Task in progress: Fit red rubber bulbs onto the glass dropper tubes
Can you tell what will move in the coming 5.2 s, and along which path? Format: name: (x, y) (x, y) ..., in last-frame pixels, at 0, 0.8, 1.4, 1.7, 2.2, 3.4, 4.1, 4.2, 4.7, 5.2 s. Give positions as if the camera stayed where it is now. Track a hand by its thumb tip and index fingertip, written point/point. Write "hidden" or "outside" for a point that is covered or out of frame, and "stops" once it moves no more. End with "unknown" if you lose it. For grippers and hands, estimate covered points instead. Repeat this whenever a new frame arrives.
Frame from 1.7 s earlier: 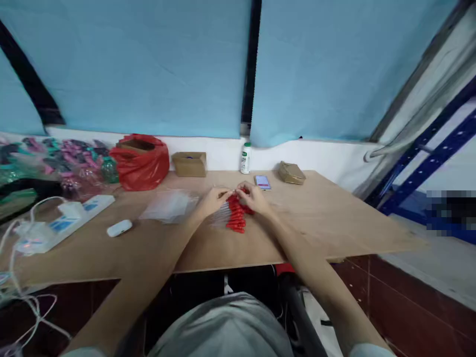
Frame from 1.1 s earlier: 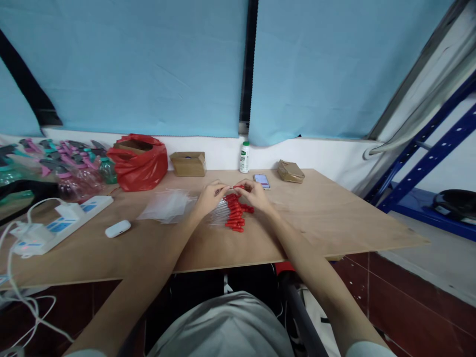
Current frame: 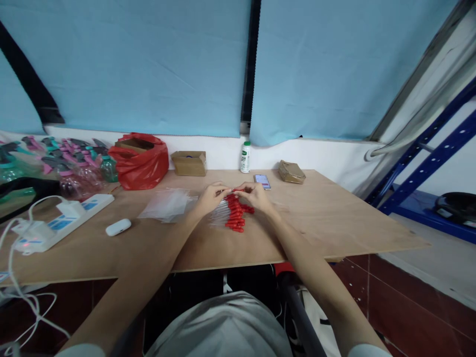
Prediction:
left hand: (230, 191)/(233, 193) (231, 191)/(231, 191) (231, 191)/(231, 191) (229, 189)/(227, 186) (206, 171)/(220, 177) (208, 177)/(213, 185) stops

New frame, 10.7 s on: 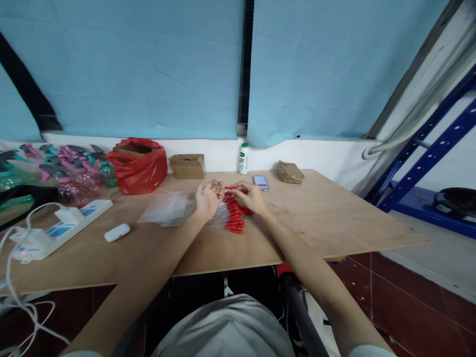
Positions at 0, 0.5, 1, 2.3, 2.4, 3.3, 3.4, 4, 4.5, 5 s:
left hand: (204, 182)/(213, 184) (200, 182)/(208, 185) (213, 189)/(215, 192) (215, 193)/(218, 190) (213, 193)/(216, 190) (212, 192)/(213, 189) (212, 193)/(213, 189) (211, 190)/(215, 188) (219, 195)/(220, 194) (216, 182)/(217, 183)
right hand: (232, 191)/(232, 188) (233, 189)/(231, 191) (231, 199)/(231, 200) (239, 188)/(232, 186) (237, 193)/(230, 188) (253, 202)/(246, 203) (254, 204)/(247, 206) (254, 193)/(247, 193) stops

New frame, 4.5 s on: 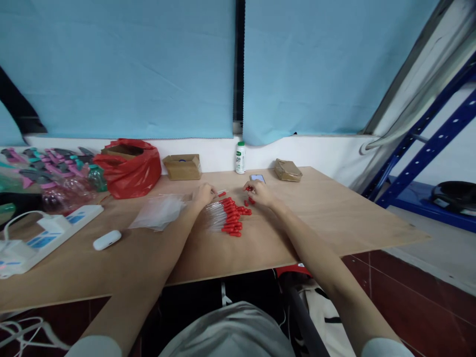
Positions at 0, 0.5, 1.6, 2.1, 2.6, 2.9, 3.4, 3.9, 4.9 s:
red rubber bulb: (249, 188) (250, 188) (242, 185) (239, 186) (239, 187) (239, 187) (238, 189) (238, 191) (237, 186)
clear glass dropper tube: (213, 190) (212, 184) (228, 187) (229, 188) (228, 189) (228, 188) (228, 191) (227, 192) (227, 188)
left hand: (216, 196)/(216, 195) (213, 183)/(213, 184) (229, 188)/(233, 187) (231, 187)/(235, 188) (230, 187)/(235, 189) (231, 188)/(235, 191) (232, 190)/(236, 194) (231, 192)/(236, 192) (231, 188)/(234, 188)
right hand: (252, 193)/(244, 192) (251, 193)/(244, 191) (239, 187)/(241, 185) (236, 188)/(241, 187) (236, 189)/(241, 188) (236, 190)/(240, 189) (236, 192)/(239, 191) (236, 192)/(238, 192) (235, 191)/(235, 187)

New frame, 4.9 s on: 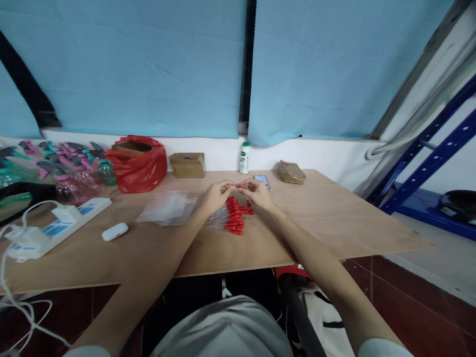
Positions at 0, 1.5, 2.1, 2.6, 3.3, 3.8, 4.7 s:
left hand: (235, 187)/(237, 187) (227, 177)/(231, 180) (212, 172)/(221, 184) (210, 175)/(215, 183) stops

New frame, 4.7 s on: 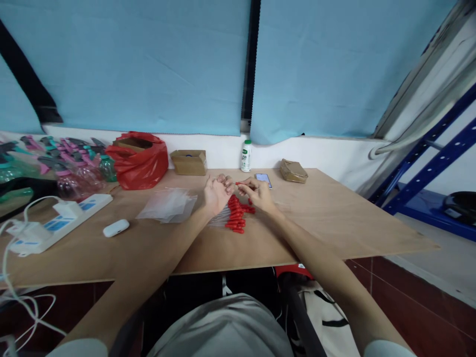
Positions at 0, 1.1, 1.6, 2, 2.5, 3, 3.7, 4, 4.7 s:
red rubber bulb: (241, 183) (238, 184) (237, 191) (233, 197) (239, 189) (237, 189) (240, 193) hidden hidden
clear glass dropper tube: (229, 184) (227, 186) (223, 195) (220, 200) (228, 194) (227, 192) hidden hidden hidden
left hand: (213, 173)/(219, 182) (214, 174)/(220, 182) (196, 171)/(209, 179) (204, 169)/(214, 183) (234, 189)/(233, 197) (232, 190)/(234, 194) (236, 193)/(237, 196) stops
right hand: (239, 185)/(238, 187) (237, 188)/(236, 186) (235, 193)/(233, 192) (234, 199)/(235, 199) (239, 190)/(239, 188) (241, 189)/(239, 187) (239, 194)/(241, 192) stops

